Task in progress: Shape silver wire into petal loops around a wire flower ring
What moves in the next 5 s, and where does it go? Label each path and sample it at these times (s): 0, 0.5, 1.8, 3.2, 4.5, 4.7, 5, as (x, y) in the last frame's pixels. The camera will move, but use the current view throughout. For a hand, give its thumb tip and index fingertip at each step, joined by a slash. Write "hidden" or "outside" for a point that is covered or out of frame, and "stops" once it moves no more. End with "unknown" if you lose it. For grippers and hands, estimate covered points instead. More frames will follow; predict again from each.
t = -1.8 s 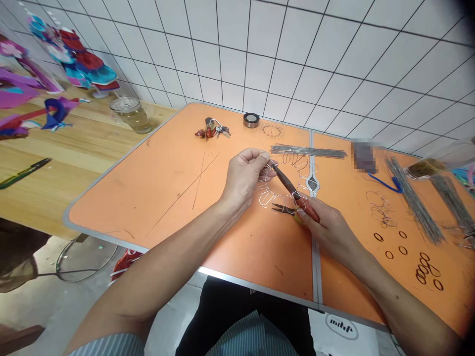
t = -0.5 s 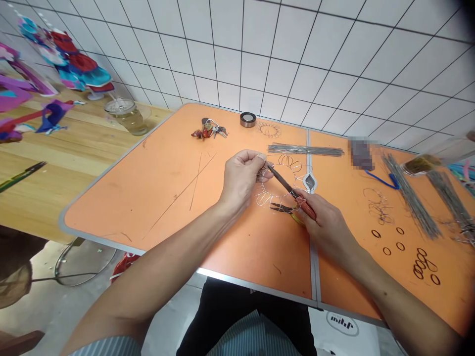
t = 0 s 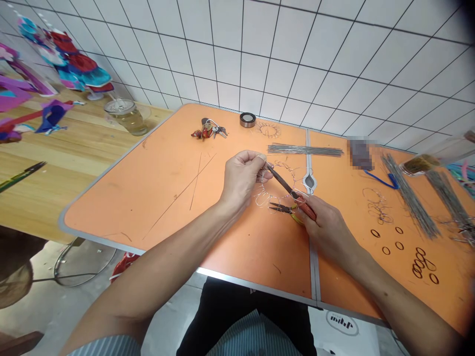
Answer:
right hand: (295, 206)/(292, 206) (299, 203)/(294, 193) (302, 200)/(296, 188) (303, 201)/(295, 189) (304, 201)/(299, 186) (305, 202)/(299, 187) (305, 203)/(297, 191)

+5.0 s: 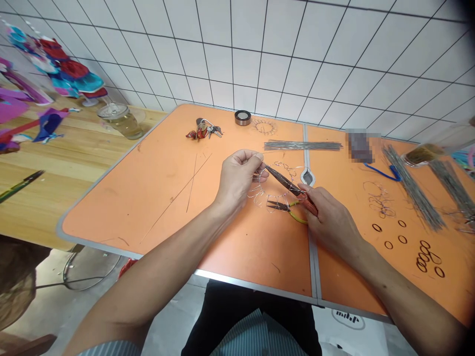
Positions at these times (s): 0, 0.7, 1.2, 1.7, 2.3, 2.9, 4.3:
red-handled long-nose pliers: (295, 190) (295, 191) (294, 190) (343, 194) hidden hidden hidden
silver wire flower ring: (272, 182) (272, 183) (269, 180) (277, 193) (282, 207) (283, 206) (278, 195)
left hand: (263, 154)/(262, 162) (264, 155)/(262, 163) (259, 149)/(255, 157) (276, 161)/(269, 168) (291, 180)/(286, 185) (292, 181)/(283, 182) (282, 175)/(276, 176)
right hand: (303, 199)/(295, 188) (302, 200)/(295, 202) (304, 200)/(296, 185) (341, 196)/(342, 190) (284, 171)/(287, 173) (283, 167)/(293, 168) (291, 186)/(284, 183)

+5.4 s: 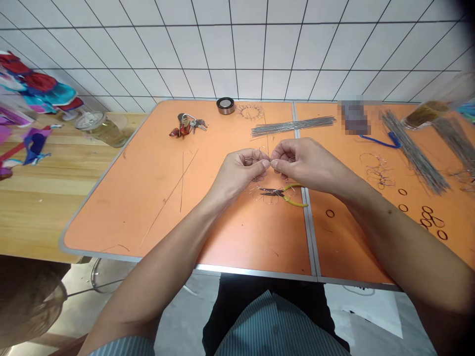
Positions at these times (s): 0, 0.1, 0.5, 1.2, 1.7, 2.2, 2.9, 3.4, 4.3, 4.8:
silver wire flower ring: (269, 178) (268, 178) (268, 179) (269, 180) (268, 179) (268, 178) (273, 183) (272, 188) (267, 185) (269, 185)
left hand: (277, 164)/(268, 166) (275, 164)/(267, 167) (266, 167)/(263, 167) (268, 168)/(265, 167) (272, 164)/(263, 163) (271, 161)/(263, 163) (277, 169)/(267, 170) (276, 171)/(268, 173) (266, 165)/(264, 170) (270, 167)/(264, 171)
right hand: (275, 165)/(276, 167) (275, 165)/(276, 168) (277, 166)/(276, 168) (275, 167)/(275, 168) (273, 166)/(272, 166) (274, 165)/(273, 165) (274, 152)/(277, 153) (272, 158)/(271, 159) (271, 161)/(268, 166) (272, 160)/(271, 166)

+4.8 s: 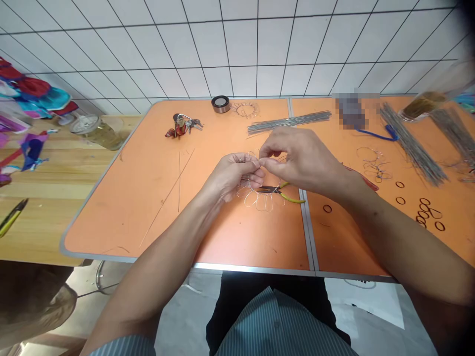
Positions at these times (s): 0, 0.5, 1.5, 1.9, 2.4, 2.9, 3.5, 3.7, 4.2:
silver wire flower ring: (264, 182) (267, 185) (270, 187) (265, 180) (259, 175) (248, 162) (232, 139) (265, 162) (268, 182)
left hand: (265, 164)/(259, 168) (270, 170)/(268, 170) (272, 173)/(272, 173) (268, 159)/(261, 166) (264, 152)/(253, 159) (237, 140)/(234, 147) (227, 115)/(219, 123) (271, 143)/(254, 148) (271, 165)/(265, 167)
right hand: (266, 157)/(266, 163) (271, 149)/(275, 153) (269, 156)/(272, 158) (267, 165)/(269, 164) (266, 157)/(264, 162) (263, 142)/(258, 136) (287, 114)/(284, 108) (295, 114)/(294, 105) (271, 138)/(263, 134)

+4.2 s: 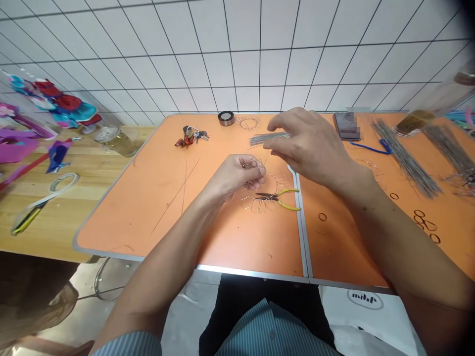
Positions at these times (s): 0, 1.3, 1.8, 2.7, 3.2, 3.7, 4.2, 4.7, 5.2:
left hand: (267, 173)/(263, 175) (270, 168)/(266, 171) (269, 161)/(266, 169) (269, 171)/(266, 171) (270, 172)/(267, 172) (269, 172)/(266, 172) (270, 172)/(267, 171) (270, 171)/(265, 170) (269, 168)/(265, 167)
right hand: (268, 150)/(261, 146) (271, 154)/(275, 166) (275, 154)/(284, 165) (275, 154)/(277, 165) (279, 157)/(279, 168) (274, 160)/(273, 168) (266, 162)/(270, 163) (264, 169)/(275, 163) (260, 165)/(271, 160)

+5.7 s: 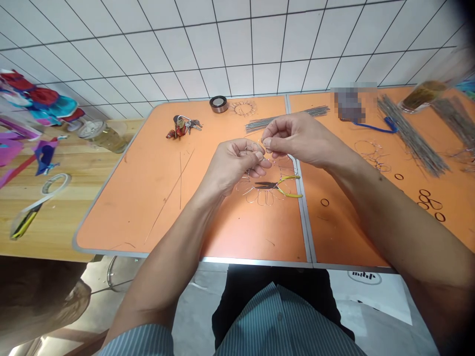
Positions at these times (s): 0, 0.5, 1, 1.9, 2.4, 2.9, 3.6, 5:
left hand: (267, 156)/(263, 156) (269, 158)/(265, 158) (266, 152)/(261, 152) (263, 147)/(256, 151) (264, 154)/(259, 155) (270, 164)/(265, 165) (272, 149)/(262, 157) (263, 136)/(256, 149)

